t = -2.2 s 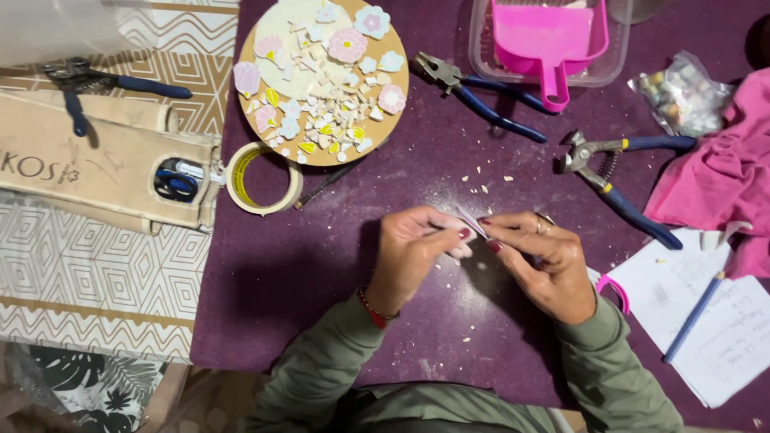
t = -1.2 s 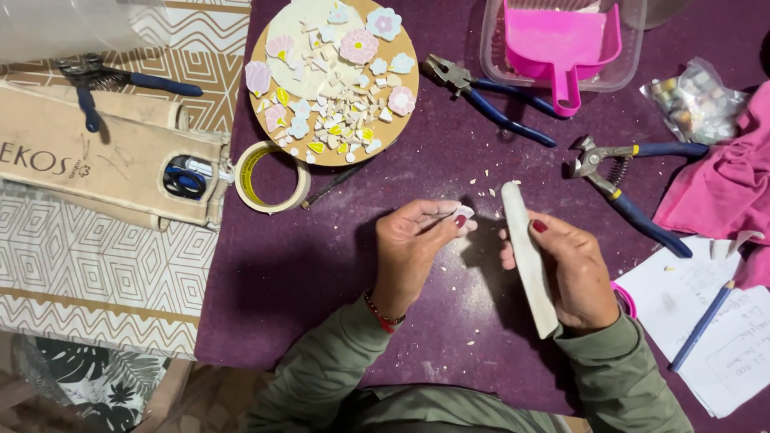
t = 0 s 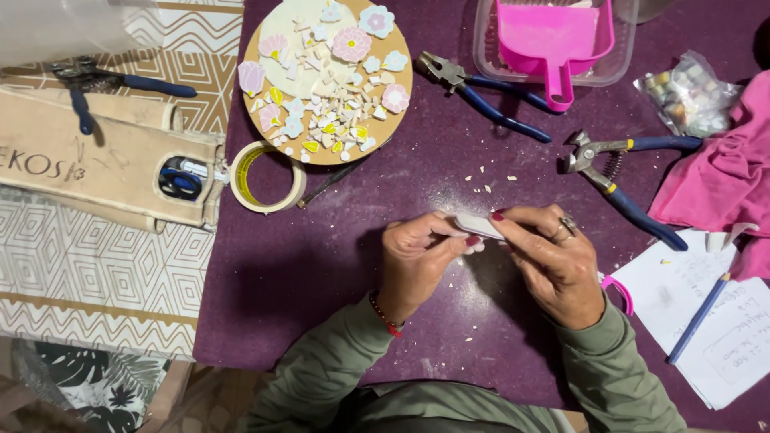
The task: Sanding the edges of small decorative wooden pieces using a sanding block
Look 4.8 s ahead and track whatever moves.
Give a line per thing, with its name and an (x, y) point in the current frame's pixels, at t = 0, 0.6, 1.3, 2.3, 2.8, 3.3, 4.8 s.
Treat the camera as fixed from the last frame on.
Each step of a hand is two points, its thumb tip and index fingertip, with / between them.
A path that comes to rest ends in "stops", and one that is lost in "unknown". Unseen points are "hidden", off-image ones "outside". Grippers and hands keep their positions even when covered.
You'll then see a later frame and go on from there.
long white sanding file: (491, 230) (491, 226) (490, 223) (539, 202) (549, 231) (523, 237) (529, 231)
small pale pink flower piece: (473, 239) (458, 225) (461, 223) (460, 217) (487, 249) stops
left hand: (473, 233)/(467, 229) (464, 233)/(458, 226) (461, 225)/(459, 216) (457, 219)/(453, 188) (489, 253)/(489, 241) stops
right hand: (503, 244)/(492, 224) (503, 241)/(493, 220) (506, 238)/(494, 219) (550, 218)/(542, 196) (560, 266)/(541, 244) (509, 274)/(506, 265) (517, 274)/(508, 262)

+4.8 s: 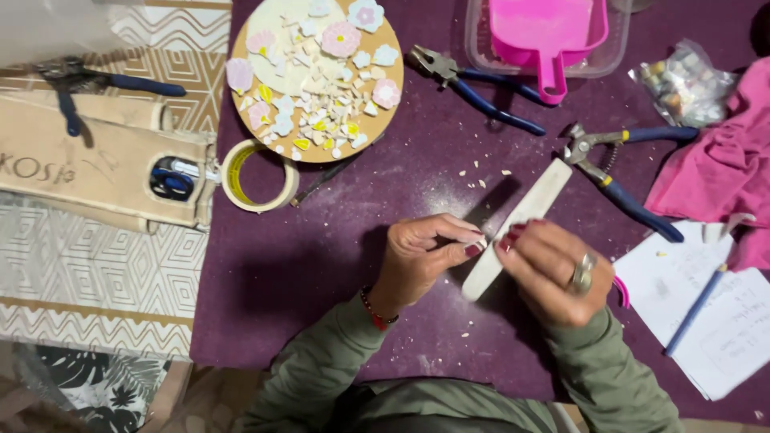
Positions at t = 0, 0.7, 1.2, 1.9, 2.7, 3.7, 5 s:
long white sanding file: (519, 225) (517, 225) (553, 195) (508, 227) (508, 226) (534, 176) (470, 222)
small pale pink flower piece: (479, 243) (477, 241) (478, 241) (470, 235) (476, 235) (455, 207) (454, 225)
left hand: (482, 249)/(479, 238) (482, 247)/(479, 238) (475, 245)/(475, 241) (470, 238)/(470, 227) (474, 237)/(469, 226) (452, 218)/(444, 193) (460, 232)/(425, 168)
right hand: (508, 269)/(498, 257) (507, 268)/(499, 254) (548, 218)/(540, 211) (506, 246)/(502, 243) (502, 253)/(497, 250) (532, 206)/(537, 162) (487, 236)/(472, 217)

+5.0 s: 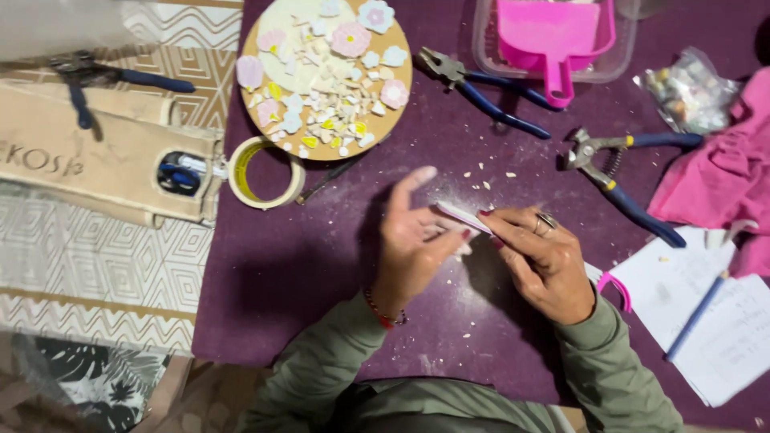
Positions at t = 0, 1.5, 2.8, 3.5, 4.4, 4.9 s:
long white sanding file: (476, 225) (519, 200) (505, 210) (526, 226) (513, 240) (509, 243)
small pale pink flower piece: (460, 229) (452, 217) (458, 218) (471, 236) (481, 244) (482, 245)
left hand: (466, 235)/(433, 172) (452, 221)/(433, 187) (456, 222)/(453, 209) (468, 236)/(471, 226) (482, 247)/(484, 239) (484, 251)/(485, 244)
right hand: (493, 240)/(478, 221) (529, 223)/(517, 196) (517, 231)/(502, 206) (537, 231)/(531, 216) (508, 263)/(501, 258) (505, 270)/(498, 261)

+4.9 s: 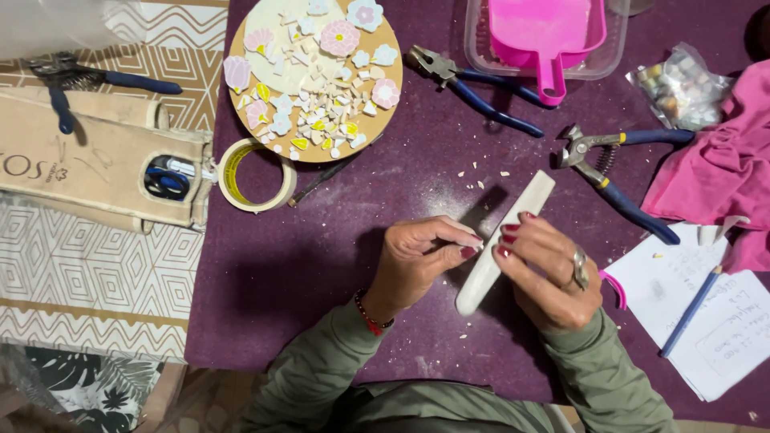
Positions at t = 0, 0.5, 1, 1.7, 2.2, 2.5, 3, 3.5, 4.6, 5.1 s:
long white sanding file: (503, 242) (499, 241) (497, 245) (492, 255) (533, 220) (528, 215) (505, 199) (492, 202) (512, 209) (500, 234)
small pale pink flower piece: (475, 244) (474, 243) (473, 245) (473, 244) (467, 244) (461, 234) (460, 218) (456, 211) (458, 223) (463, 232)
left hand: (478, 250)/(478, 243) (475, 249)/(478, 243) (474, 250)/(475, 242) (475, 249)/(476, 243) (467, 246)/(467, 240) (457, 234)/(455, 235) (449, 225)/(455, 206) (422, 206)/(447, 197) (453, 228)/(454, 214) (463, 235)/(459, 217)
right hand: (499, 269)/(492, 260) (494, 272)/(487, 265) (495, 271)/(484, 263) (494, 281)/(485, 277) (541, 235)/(529, 237) (536, 215)/(533, 205) (524, 219)/(518, 199) (515, 222)/(503, 205) (530, 213)/(520, 207) (497, 239)/(492, 240)

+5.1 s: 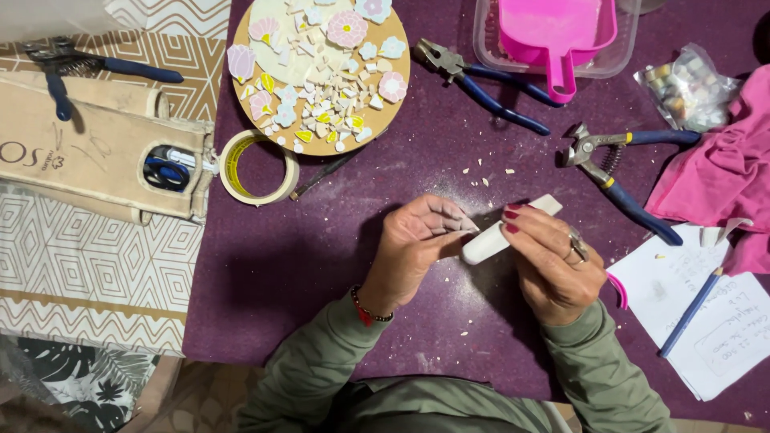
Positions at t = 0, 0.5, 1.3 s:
left hand: (469, 231)/(465, 213) (466, 238)/(450, 196) (468, 241)/(449, 193)

